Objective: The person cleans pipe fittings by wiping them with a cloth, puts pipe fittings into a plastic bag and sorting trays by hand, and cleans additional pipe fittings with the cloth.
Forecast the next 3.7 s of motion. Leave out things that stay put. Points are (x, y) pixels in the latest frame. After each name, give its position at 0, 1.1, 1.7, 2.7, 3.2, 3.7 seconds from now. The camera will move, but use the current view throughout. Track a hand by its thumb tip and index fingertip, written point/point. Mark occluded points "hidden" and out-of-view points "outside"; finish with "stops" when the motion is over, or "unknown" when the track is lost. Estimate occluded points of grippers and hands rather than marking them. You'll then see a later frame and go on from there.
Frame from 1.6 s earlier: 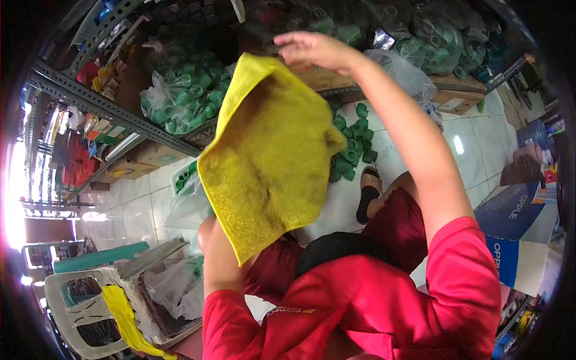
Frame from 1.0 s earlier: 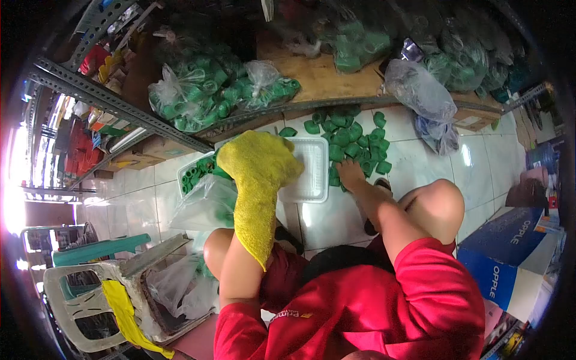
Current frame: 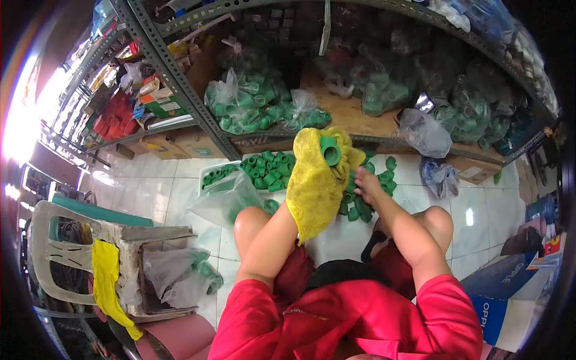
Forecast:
yellow cloth: (317, 180) (298, 172) (308, 163) (341, 170) (343, 172) (344, 165)
green elbow pipe fitting: (330, 150) (316, 124) (305, 123) (347, 145) (350, 152) (356, 149)
left hand: (295, 116)/(310, 114) (298, 130)/(318, 130) (286, 128)/(304, 126) (350, 179)/(345, 157) (349, 168)/(347, 159) (350, 179)/(347, 159)
right hand: (358, 170)/(356, 170) (342, 170)/(336, 173) (375, 138)/(363, 136) (364, 140)/(356, 136) (366, 141)/(352, 135) (366, 134)/(358, 130)

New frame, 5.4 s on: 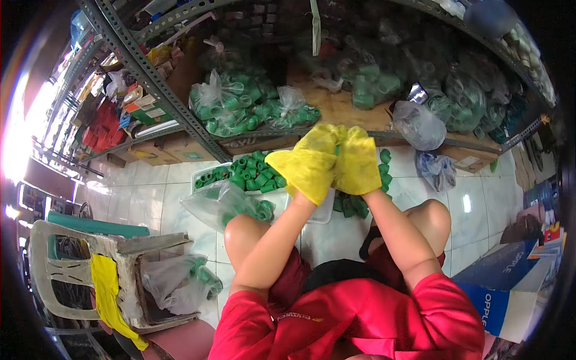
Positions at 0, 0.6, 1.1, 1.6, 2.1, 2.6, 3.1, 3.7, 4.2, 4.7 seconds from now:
yellow cloth: (326, 162) (340, 161) (339, 176) (344, 168) (363, 164) (363, 163) (355, 167) (363, 164) (345, 179) (343, 194)
green elbow pipe fitting: (337, 149) (322, 135) (340, 150) (355, 140) (343, 142) (341, 146) (332, 145) (323, 138) (321, 150) (331, 155)
left hand: (334, 161)/(330, 147) (319, 142)/(326, 140) (339, 166)/(339, 159) (330, 168)/(332, 156) (342, 162)/(338, 136) (334, 156)/(337, 142) (332, 154)/(327, 138) (308, 134)/(321, 128) (318, 143)/(317, 136) (332, 154)/(329, 141)
right hand: (342, 153)/(345, 141) (353, 152)/(352, 131) (349, 140)/(343, 137) (367, 130)/(361, 133) (350, 143)/(351, 132) (358, 139)/(349, 131) (342, 155)/(339, 144) (342, 160)/(343, 138) (330, 160)/(331, 148) (329, 171)/(321, 161)

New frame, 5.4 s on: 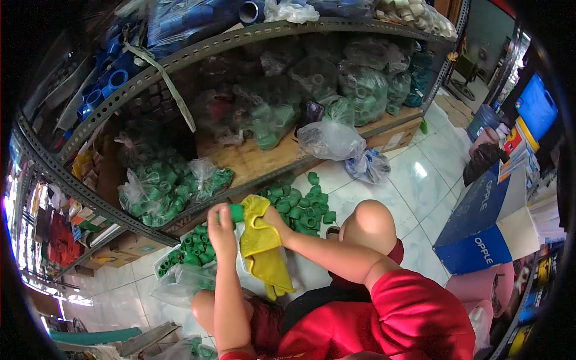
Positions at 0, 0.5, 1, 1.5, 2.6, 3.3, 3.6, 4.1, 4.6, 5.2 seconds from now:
yellow cloth: (262, 245) (249, 239) (268, 256) (247, 233) (248, 227) (246, 231) (251, 240) (251, 237) (258, 227) (253, 214)
green elbow pipe fitting: (236, 212) (228, 220) (228, 219) (239, 202) (230, 208) (240, 206) (240, 199) (238, 201) (245, 205) (213, 200)
left hand: (224, 210)/(225, 207) (224, 211)/(227, 212) (211, 208)/(228, 212) (214, 207)/(225, 193) (206, 208)/(216, 203) (214, 209)/(228, 201) (216, 207)/(229, 199) (229, 218)/(222, 195) (230, 218)/(225, 199) (194, 211)/(204, 199)
right hand: (244, 228)/(240, 215) (242, 245)/(233, 234) (244, 238)/(239, 228) (245, 211)/(241, 212) (244, 236)/(239, 229) (240, 219)/(234, 216) (245, 217)/(239, 213) (245, 209)/(238, 209) (248, 212)/(241, 210) (256, 192)/(245, 188)

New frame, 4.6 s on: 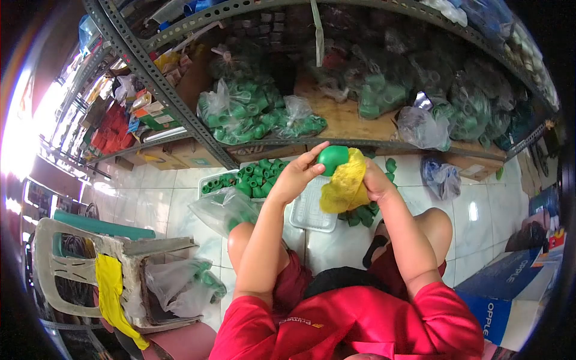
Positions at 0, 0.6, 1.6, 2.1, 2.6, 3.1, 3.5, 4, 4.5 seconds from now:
yellow cloth: (346, 185) (347, 171) (343, 182) (325, 216) (334, 194) (342, 189) (347, 166) (271, 180) (255, 178)
green elbow pipe fitting: (332, 159) (303, 141) (304, 157) (323, 169) (321, 175) (313, 194) (321, 191) (330, 186) (330, 186)
left hand: (324, 164)/(324, 144) (287, 142)/(302, 135) (285, 141)/(306, 136) (314, 155)/(325, 158) (312, 166)/(322, 171) (318, 174)/(310, 171) (326, 178)/(326, 167) (279, 164)/(276, 154) (268, 177)/(265, 168)
right hand: (344, 167)/(336, 161) (360, 151)/(350, 142) (338, 186)/(332, 169) (329, 186)/(320, 184) (327, 188)/(328, 183) (355, 168)/(349, 165) (353, 156)/(347, 149) (357, 166)/(358, 160) (368, 211)/(373, 208)

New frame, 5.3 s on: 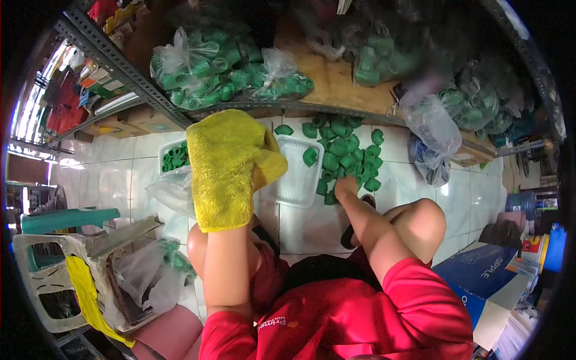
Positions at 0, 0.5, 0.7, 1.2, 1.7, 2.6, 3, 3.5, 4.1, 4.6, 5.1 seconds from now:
yellow cloth: (229, 166) (244, 178) (282, 183) (288, 185) (294, 154) (322, 153) (323, 154) (323, 157) (319, 152) (331, 153) (334, 153)
green elbow pipe fitting: hidden (314, 114) (316, 149) (309, 160) (288, 117) (325, 126) (340, 131) (339, 129) (338, 131) (353, 140) (336, 130)
left hand: (262, 159)/(257, 146) (298, 160)/(292, 145) (319, 170)/(314, 155) (279, 147)/(313, 143) (253, 132)/(290, 130) (326, 155)/(331, 139) (333, 164)/(331, 141) (328, 160)/(325, 140) (332, 159)/(327, 134) (334, 164)/(331, 140) (312, 146)/(305, 118)
right hand: (340, 182)/(342, 183) (333, 122)/(332, 125) (321, 161)/(323, 154) (323, 166)/(318, 166) (364, 130)/(342, 117) (356, 142)/(349, 121) (352, 146)/(354, 119) (351, 146)/(347, 123) (343, 152)/(348, 126) (369, 122)/(350, 118) (375, 142)/(357, 120)

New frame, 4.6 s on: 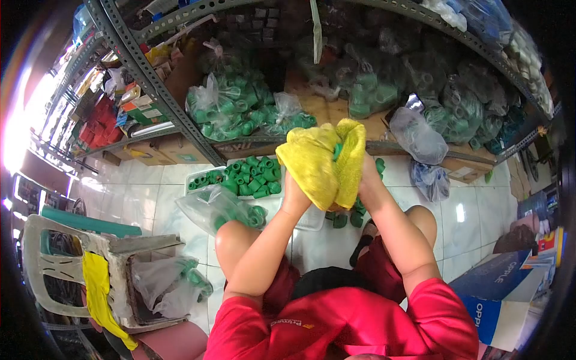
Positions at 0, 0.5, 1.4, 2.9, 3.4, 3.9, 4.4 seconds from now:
yellow cloth: (322, 162) (323, 160) (332, 175) (327, 170) (324, 173) (323, 167) (319, 170)
green elbow pipe fitting: (337, 151) (323, 143) (331, 153) (343, 150) (328, 139) (330, 141) (337, 145)
left hand: (325, 170)/(321, 152) (307, 156)/(302, 138) (316, 165)/(320, 153) (311, 152)/(325, 146) (300, 162)/(310, 147) (295, 156)/(308, 144) (298, 156)/(316, 146)
right hand: (349, 137)/(335, 136) (348, 146)/(337, 135) (353, 149)/(341, 139) (344, 147)/(336, 150) (347, 145)/(345, 137) (334, 159)/(334, 140) (339, 154)/(335, 147)

